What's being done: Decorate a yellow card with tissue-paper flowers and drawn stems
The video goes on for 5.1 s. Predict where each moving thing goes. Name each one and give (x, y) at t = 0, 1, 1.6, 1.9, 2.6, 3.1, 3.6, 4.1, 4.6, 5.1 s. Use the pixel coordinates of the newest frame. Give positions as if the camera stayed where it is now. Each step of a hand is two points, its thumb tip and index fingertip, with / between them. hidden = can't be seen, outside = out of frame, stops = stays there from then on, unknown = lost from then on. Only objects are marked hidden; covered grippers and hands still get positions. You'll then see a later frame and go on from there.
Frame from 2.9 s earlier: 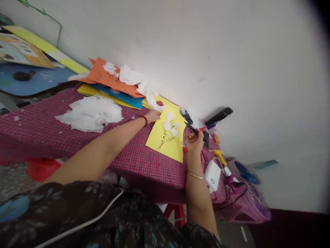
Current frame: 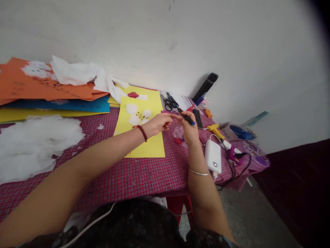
black marker with blue tip: (187, 118) (173, 125) (189, 120) (167, 144) (120, 124) (94, 111) (114, 121) (125, 135) (134, 164) (97, 133)
thin black patterned brush pen: hidden hidden hidden hidden hidden (181, 118) (155, 135) (149, 145) (157, 168) (192, 148)
slim dark pen cap: hidden hidden hidden hidden hidden hidden (145, 129) (131, 151) (122, 145) (114, 140)
left hand: (171, 121)/(178, 121) (158, 167)/(154, 160) (157, 167)/(154, 159) (162, 152)/(164, 166) (128, 133)/(129, 132) (109, 120)/(105, 125) (124, 131)/(125, 136) (131, 152)/(126, 157) (134, 180)/(140, 187) (111, 146)/(98, 159)
right hand: (180, 120)/(181, 114) (174, 130)/(169, 128) (183, 121)/(185, 117) (163, 143)/(157, 135) (185, 120)/(182, 118) (185, 123)/(188, 122) (161, 142)/(162, 142) (152, 150)/(150, 145) (144, 161)/(143, 180) (180, 136)/(180, 148)

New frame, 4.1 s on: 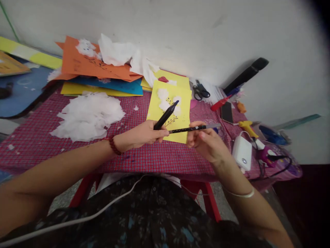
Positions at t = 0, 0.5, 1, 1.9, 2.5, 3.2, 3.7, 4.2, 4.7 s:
black marker with blue tip: (166, 116) (173, 143) (141, 111) (167, 127) (166, 118) (167, 123) (173, 115) (178, 137) (186, 154)
thin black patterned brush pen: (190, 129) (197, 151) (234, 139) (199, 125) (195, 129) (189, 126) (185, 153) (196, 144) (199, 150)
slim dark pen cap: (171, 132) (162, 125) (153, 120) (174, 130) (171, 131) (171, 132) hidden hidden hidden
left hand: (170, 133)/(164, 137) (175, 157)/(178, 164) (152, 125)/(141, 134) (168, 135)/(157, 140) (168, 134)/(165, 136) (170, 135)/(164, 142) (171, 130)/(171, 130) (175, 147)/(171, 149) (182, 161)/(177, 166)
right hand: (198, 133)/(190, 129) (185, 142)/(181, 158) (220, 125)/(218, 137) (195, 119)/(189, 125) (186, 127)/(185, 128) (181, 124)/(177, 127) (182, 141)/(183, 159) (183, 140)/(177, 145) (189, 147)/(187, 159)

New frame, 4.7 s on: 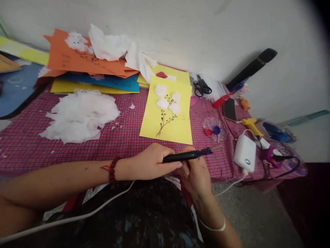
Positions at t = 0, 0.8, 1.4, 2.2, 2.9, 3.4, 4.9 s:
black marker with blue tip: (185, 156) (139, 114) (143, 115) (163, 128) (187, 131) (195, 143) (195, 133)
thin black patterned brush pen: (199, 152) (213, 122) (187, 123) (190, 136) (212, 144) (216, 145) (220, 137)
slim dark pen cap: hidden hidden (154, 124) (162, 139) (184, 145) hidden (199, 145)
left hand: (180, 164)/(175, 169) (145, 121)/(144, 122) (148, 128)/(146, 132) (162, 141)/(156, 146) (186, 148)/(180, 152) (187, 147)/(182, 152) (197, 149)/(190, 156)
right hand: (188, 149)/(185, 162) (201, 119)/(201, 120) (179, 122)/(176, 123) (183, 132)/(178, 135) (198, 142)/(193, 142) (199, 140)/(195, 146) (210, 143)/(200, 138)

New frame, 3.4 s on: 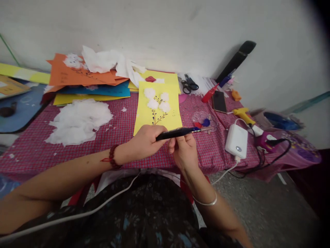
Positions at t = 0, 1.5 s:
black marker with blue tip: (176, 133) (176, 124)
thin black patterned brush pen: (193, 132) (197, 125)
left hand: (168, 137)/(166, 143) (179, 138)/(173, 146)
right hand: (177, 129)/(177, 136) (188, 131)/(181, 129)

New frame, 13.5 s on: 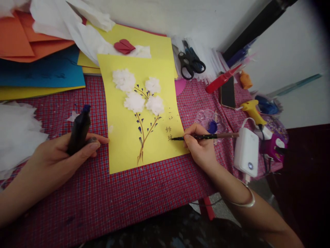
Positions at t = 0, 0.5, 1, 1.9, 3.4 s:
thin black patterned brush pen: (205, 136) (208, 136) (221, 135) (206, 151) (206, 152)
right hand: (186, 135)/(187, 139) (188, 134)/(189, 138) (200, 130)/(199, 135) (187, 147)/(187, 150) (188, 148)/(188, 152)

